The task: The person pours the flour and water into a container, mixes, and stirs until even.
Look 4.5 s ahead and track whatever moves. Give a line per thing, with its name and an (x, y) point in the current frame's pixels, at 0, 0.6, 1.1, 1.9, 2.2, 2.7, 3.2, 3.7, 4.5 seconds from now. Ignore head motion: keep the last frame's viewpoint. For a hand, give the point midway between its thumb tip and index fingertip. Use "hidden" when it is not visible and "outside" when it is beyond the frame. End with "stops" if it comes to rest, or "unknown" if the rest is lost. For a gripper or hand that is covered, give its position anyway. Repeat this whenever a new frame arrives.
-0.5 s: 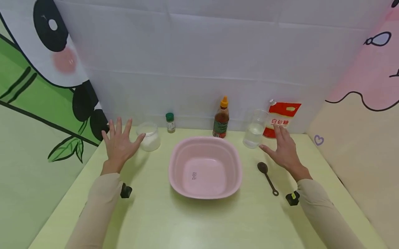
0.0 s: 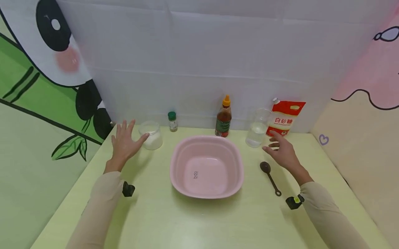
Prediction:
short clear jar of flour: (151, 136) (151, 136) (151, 136) (151, 135) (151, 135) (148, 134) (151, 129) (166, 127) (188, 135)
left hand: (136, 127) (140, 130) (143, 130) (145, 128) (145, 129) (142, 126) (146, 122) (163, 125) (187, 135)
right hand: (259, 139) (237, 153) (231, 155) stops

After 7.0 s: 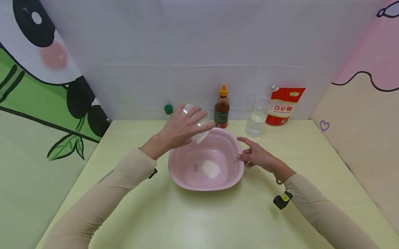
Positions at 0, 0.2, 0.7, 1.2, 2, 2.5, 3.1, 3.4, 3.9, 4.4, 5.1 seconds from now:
short clear jar of flour: (196, 124) (197, 125) (199, 123) (199, 122) (194, 120) (191, 118) (191, 121) (186, 118) (171, 116) (160, 115) (157, 131)
left hand: (198, 133) (200, 134) (201, 133) (199, 132) (195, 128) (193, 125) (189, 122) (182, 119) (166, 111) (152, 108) (150, 123)

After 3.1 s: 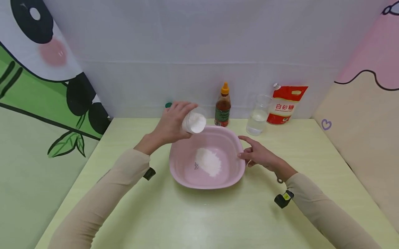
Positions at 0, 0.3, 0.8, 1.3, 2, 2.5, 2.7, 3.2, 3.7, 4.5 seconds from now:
short clear jar of flour: (192, 120) (186, 117) (171, 115) (160, 113) (157, 129) stops
left hand: (190, 121) (182, 118) (167, 110) (153, 106) (151, 121) (152, 123) (154, 123) (153, 122) (149, 111) (175, 146)

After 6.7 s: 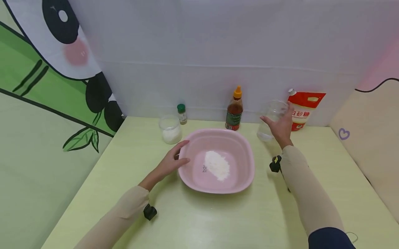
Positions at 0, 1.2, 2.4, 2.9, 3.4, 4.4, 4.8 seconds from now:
tall clear water jar: (272, 121) (272, 122) (259, 144) (257, 147) (254, 148) (252, 148) (250, 147)
right hand: (268, 109) (268, 106) (239, 136) (236, 141) (230, 145) (228, 144) (227, 142)

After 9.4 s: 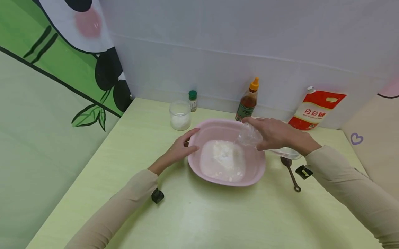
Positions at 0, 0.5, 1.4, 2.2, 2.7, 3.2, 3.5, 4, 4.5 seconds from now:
tall clear water jar: (269, 140) (272, 137) (289, 115) (285, 117) (284, 118) (284, 114) stops
right hand: (243, 135) (248, 127) (284, 98) (283, 101) (281, 103) (284, 103) (289, 109) (286, 141) (285, 162)

